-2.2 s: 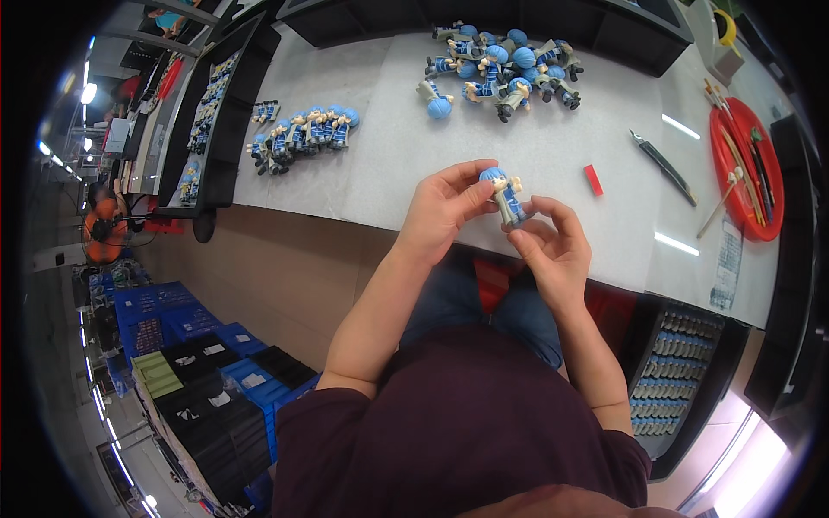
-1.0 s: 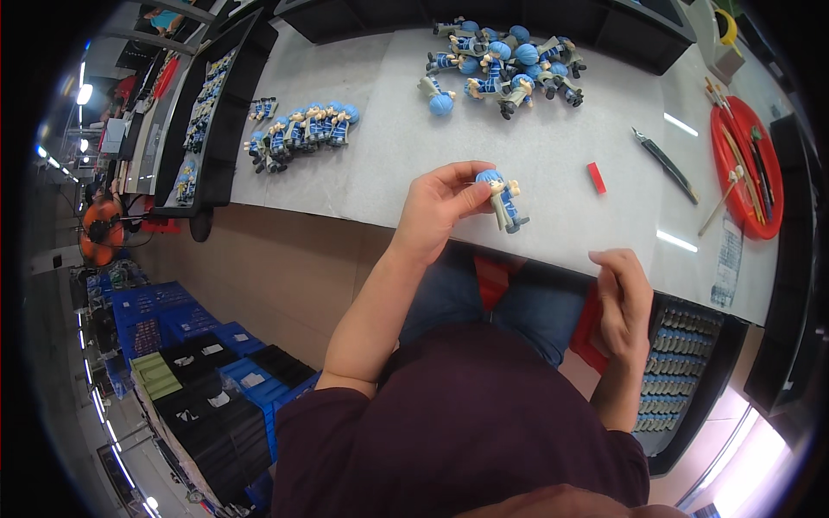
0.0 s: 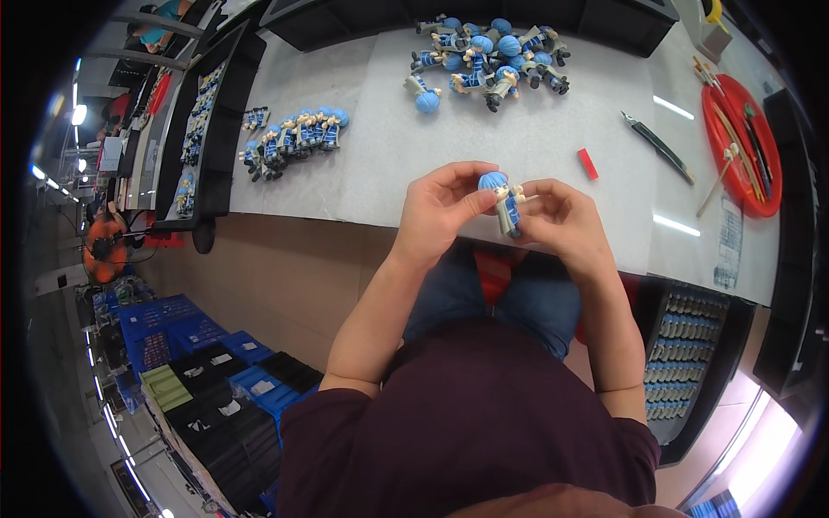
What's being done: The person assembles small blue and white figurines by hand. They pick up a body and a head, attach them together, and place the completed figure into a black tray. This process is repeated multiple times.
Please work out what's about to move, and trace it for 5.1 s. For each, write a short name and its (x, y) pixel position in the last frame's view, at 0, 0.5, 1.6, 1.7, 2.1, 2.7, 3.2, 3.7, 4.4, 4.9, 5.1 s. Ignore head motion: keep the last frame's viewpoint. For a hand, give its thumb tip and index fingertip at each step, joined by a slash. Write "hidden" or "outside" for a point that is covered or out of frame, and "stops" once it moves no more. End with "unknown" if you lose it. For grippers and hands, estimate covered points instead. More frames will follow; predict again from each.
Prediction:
blue-haired figurine: (503, 202) (500, 202) (496, 185) (496, 184) (502, 187) (501, 191) (503, 196) stops
black craft knife: (658, 146) (658, 146) (658, 146) (658, 146) (658, 148) (610, 201) (568, 224) stops
left hand: (493, 194)/(495, 168) (485, 189)/(491, 168) (481, 167)/(490, 151) (481, 165)/(491, 147) (488, 168)/(497, 150) (489, 171)/(501, 156) (494, 173)/(506, 162) (495, 174)/(508, 162) stops
right hand: (521, 219)/(518, 192) (535, 210)/(528, 180) (605, 170)/(614, 147) (626, 164)/(632, 140) (647, 145)/(642, 126) (599, 188)/(589, 168) (525, 227)/(530, 206) (525, 226)/(525, 208) (531, 231)/(527, 213) stops

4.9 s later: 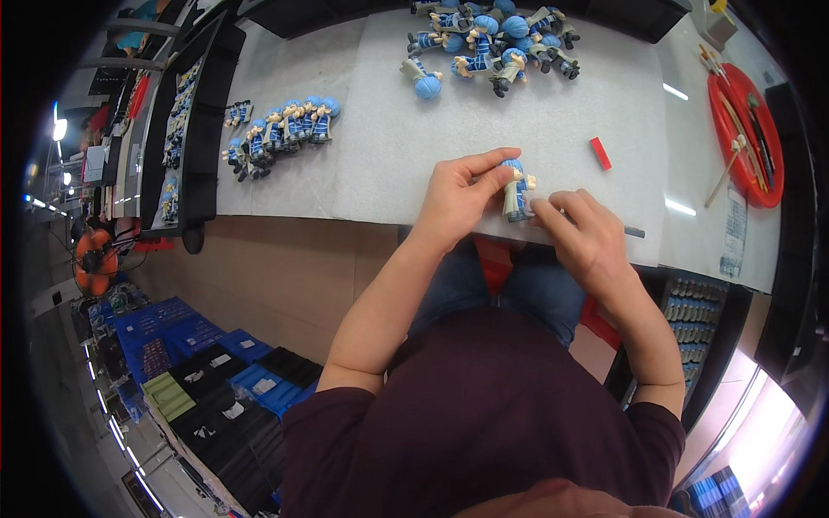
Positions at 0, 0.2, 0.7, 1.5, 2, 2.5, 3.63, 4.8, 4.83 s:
blue-haired figurine: (517, 190) (517, 191) (517, 191) (520, 191) (520, 192) (520, 192) (517, 191) (543, 201) (543, 201)
black craft knife: (587, 221) (588, 220) (589, 221) (591, 223) (590, 225) (591, 224) (645, 167) stops
left hand: (508, 169)/(518, 153) (509, 169)/(518, 154) (511, 169)/(518, 154) (514, 172)/(520, 156) (514, 173)/(520, 155) (514, 172)/(520, 154) (505, 174)/(517, 151) (518, 211)/(525, 151) (518, 210)/(525, 153)
right hand: (542, 223)/(541, 204) (541, 224)/(539, 205) (544, 224)/(541, 207) (549, 223)/(544, 208) (550, 223)/(545, 207) (551, 223)/(545, 209) (533, 212)/(538, 177) (560, 222)/(589, 183) (560, 222)/(588, 184)

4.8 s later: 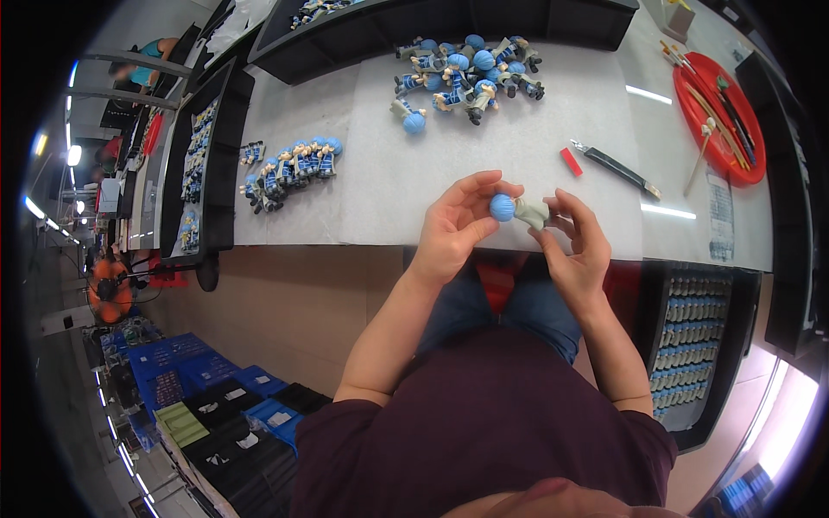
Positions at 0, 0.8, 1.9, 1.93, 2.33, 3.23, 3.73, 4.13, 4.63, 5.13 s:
blue-haired figurine: (519, 211) (510, 207) (504, 207) (505, 207) (519, 209) (516, 225) (513, 228) (510, 234) stops
left hand: (498, 221)/(498, 170) (485, 189)/(498, 176) (477, 188)/(498, 174) (478, 188)/(498, 174) (493, 201)/(506, 185) (492, 219)/(511, 193) (496, 231)/(508, 198) (493, 237)/(505, 202) (491, 237)/(506, 204) (493, 242)/(502, 213)
right hand: (539, 229)/(558, 190) (538, 221)/(531, 206) (525, 236)/(528, 218) (526, 236)/(529, 219) (548, 232)/(540, 229) (546, 241)/(547, 218) (544, 246)/(541, 227) (541, 250)/(538, 232) (541, 249)/(538, 231) (536, 252)/(533, 237)

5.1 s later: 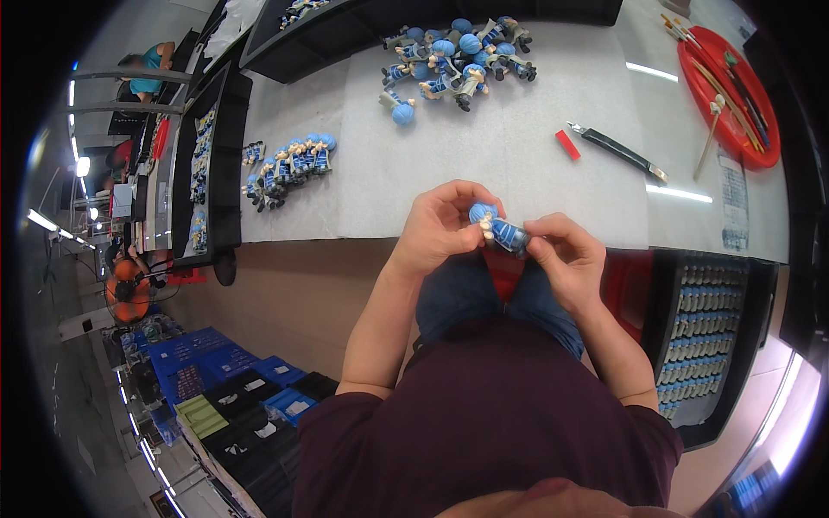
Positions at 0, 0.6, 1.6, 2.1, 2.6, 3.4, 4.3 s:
blue-haired figurine: (499, 229) (513, 210) (688, 414) (667, 400) (685, 393) stops
left hand: (484, 233)/(493, 202) (489, 218)/(496, 180) (503, 159)/(507, 146) (512, 169)/(512, 150) (515, 172)/(519, 156) (460, 163)/(464, 147) (436, 161)/(438, 138)
right hand: (530, 243)/(526, 226) (545, 223)/(542, 200) (688, 420)/(698, 416) (669, 406)/(678, 401) (697, 404)/(717, 402) (574, 145)/(552, 113) (497, 129)/(501, 109)

